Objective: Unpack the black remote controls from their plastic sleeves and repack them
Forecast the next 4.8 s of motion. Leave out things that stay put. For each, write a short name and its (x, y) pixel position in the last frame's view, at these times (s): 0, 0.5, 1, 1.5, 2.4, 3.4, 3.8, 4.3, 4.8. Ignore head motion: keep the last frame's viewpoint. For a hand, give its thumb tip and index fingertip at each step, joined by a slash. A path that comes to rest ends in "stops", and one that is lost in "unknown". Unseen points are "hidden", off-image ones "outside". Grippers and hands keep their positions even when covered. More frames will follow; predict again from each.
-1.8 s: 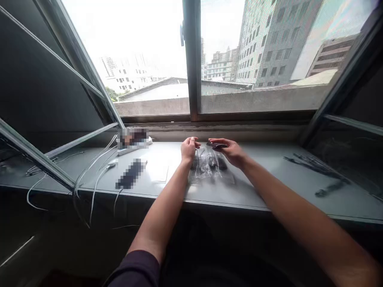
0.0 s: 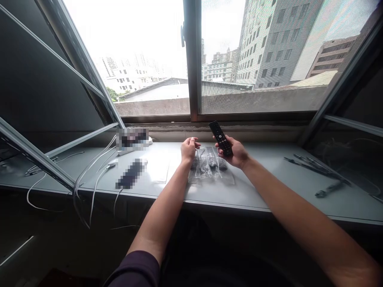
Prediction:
black remote control: (221, 139) (220, 142) (221, 144) (216, 144) (218, 141) (229, 159) stops
right hand: (224, 135)/(217, 138) (223, 135)/(219, 140) (219, 139)/(217, 141) (214, 146)/(215, 142) (215, 146)/(216, 140) (225, 152)/(228, 151) stops

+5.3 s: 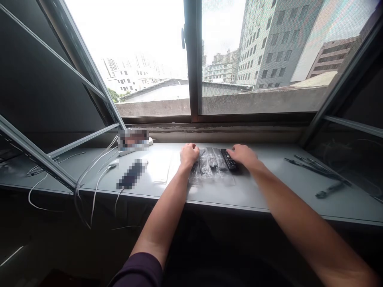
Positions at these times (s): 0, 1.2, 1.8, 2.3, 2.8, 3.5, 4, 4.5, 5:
black remote control: (220, 162) (221, 163) (224, 148) (218, 146) (214, 149) (210, 148) (208, 150) (212, 152) (215, 154)
clear plastic sleeve: (222, 166) (222, 166) (224, 148) (220, 146) (214, 149) (210, 148) (208, 150) (212, 152) (214, 153)
left hand: (198, 147)/(197, 148) (204, 150)/(206, 151) (203, 146)/(204, 148) (205, 139)/(208, 138) (205, 139)/(202, 133) (196, 135)/(199, 139) (193, 136)/(196, 140) (200, 134)/(205, 141) (203, 136)/(210, 140)
right hand: (228, 150)/(233, 151) (225, 170)/(221, 160) (222, 145)/(228, 145) (224, 140)/(226, 144) (217, 144)/(215, 143) (212, 155)/(212, 157) (212, 156)/(213, 159) stops

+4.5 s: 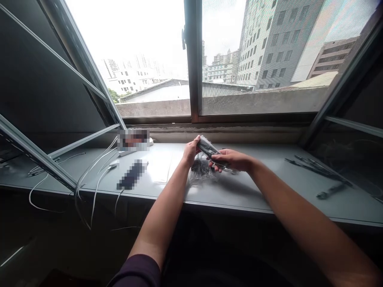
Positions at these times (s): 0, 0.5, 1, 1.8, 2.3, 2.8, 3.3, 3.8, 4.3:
black remote control: (212, 152) (215, 155) (217, 158) (218, 159) (220, 160) (221, 161) (218, 158) (219, 160) (228, 146)
clear plastic sleeve: (212, 152) (214, 153) (214, 154) (211, 150) (210, 147) (209, 146) (205, 143) (198, 143) (195, 143)
left hand: (200, 135)/(205, 141) (203, 137)/(210, 141) (206, 138)/(212, 144) (207, 139)/(210, 148) (208, 139)/(208, 149) (208, 140)/(208, 151) (206, 138)/(206, 147) (194, 137)/(195, 141) (192, 137)/(196, 141)
right hand: (212, 158)/(212, 162) (211, 157)/(211, 161) (210, 157)/(210, 159) (210, 158)/(212, 161) (210, 157)/(211, 159) (209, 156)/(211, 159) (209, 157)/(211, 159) (211, 157)/(212, 159) (218, 143)/(216, 143)

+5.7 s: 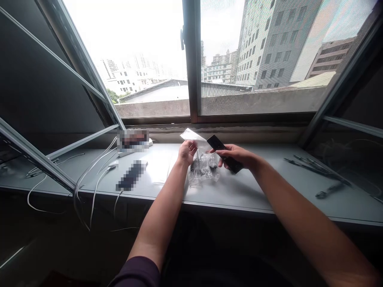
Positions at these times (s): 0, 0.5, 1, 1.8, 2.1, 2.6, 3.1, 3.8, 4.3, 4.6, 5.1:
black remote control: (224, 153) (225, 154) (222, 156) (225, 157) (224, 157) (221, 161) (224, 156) (225, 154) (222, 149) (224, 148) (219, 142)
clear plastic sleeve: (197, 140) (197, 140) (197, 142) (201, 149) (202, 148) (197, 147) (165, 166) (164, 167) (161, 166) stops
left hand: (194, 143)/(191, 141) (197, 142)/(196, 140) (194, 134)/(200, 135) (201, 142)/(201, 134) (199, 139)/(203, 135) (195, 143)/(193, 137) (165, 155)/(163, 145) (177, 152)/(172, 144) (194, 144)/(197, 141) (191, 146)/(194, 144) (191, 145)/(194, 144)
right hand: (216, 152)/(212, 153) (215, 152)/(212, 153) (215, 157)/(208, 159) (213, 154)/(212, 157) (214, 155)/(207, 159) (210, 161)/(205, 162) (212, 153)/(210, 154) (223, 141)/(215, 148) (220, 146)/(219, 144) (223, 142)/(216, 145) (216, 149)/(218, 143)

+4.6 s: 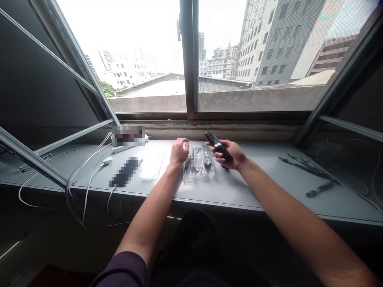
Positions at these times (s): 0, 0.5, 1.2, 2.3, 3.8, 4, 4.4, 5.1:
black remote control: (218, 147) (213, 141) (213, 144) (218, 158) stops
black remote control: (206, 161) (206, 161) (206, 161) (206, 161) (206, 161) (208, 161) (210, 159) (208, 146)
clear plastic sleeve: (207, 163) (207, 163) (207, 163) (207, 163) (207, 163) (208, 164) (210, 161) (208, 146)
left hand: (187, 143)/(190, 142) (186, 143)/(189, 142) (186, 143)/(189, 143) (187, 143)/(190, 143) (203, 155)/(202, 152) (202, 155)/(203, 152) (201, 156)/(203, 154) (197, 147)/(199, 144)
right hand: (218, 140)/(211, 143) (211, 147)/(213, 141) (209, 150)/(210, 143) (217, 150)/(216, 143) (208, 174)/(203, 159) (210, 170)/(205, 160) (208, 164)/(210, 163) (210, 142)/(215, 143)

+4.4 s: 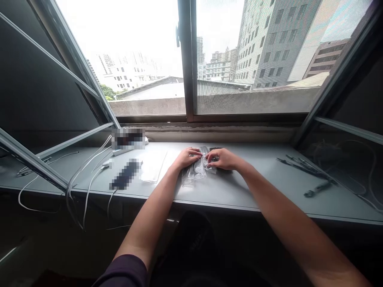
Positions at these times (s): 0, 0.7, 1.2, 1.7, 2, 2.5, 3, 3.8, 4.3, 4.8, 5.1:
black remote control: (209, 161) (207, 148) (200, 150) (208, 155) (206, 155) (206, 157) (208, 158) (209, 158) (210, 159) (212, 160) (209, 159)
clear plastic sleeve: (209, 163) (207, 148) (199, 148) (208, 155) (207, 156) (208, 157) (208, 157) (206, 155) (204, 153) (202, 151) (199, 150)
left hand: (201, 157)/(203, 155) (197, 149)/(198, 146) (192, 142)/(188, 137) (198, 146)/(194, 140) (191, 139)/(197, 144) (192, 140)/(198, 146) (194, 140)/(197, 150) (197, 143)/(199, 153) (196, 142)/(199, 152) (196, 142)/(200, 152) (194, 142)/(195, 150)
right hand: (208, 166)/(209, 165) (209, 144)/(214, 144) (205, 154)/(207, 156) (204, 153)/(203, 154) (204, 160)/(204, 162) (204, 160)/(203, 163) (204, 160)/(204, 163) (203, 159)/(203, 162) stops

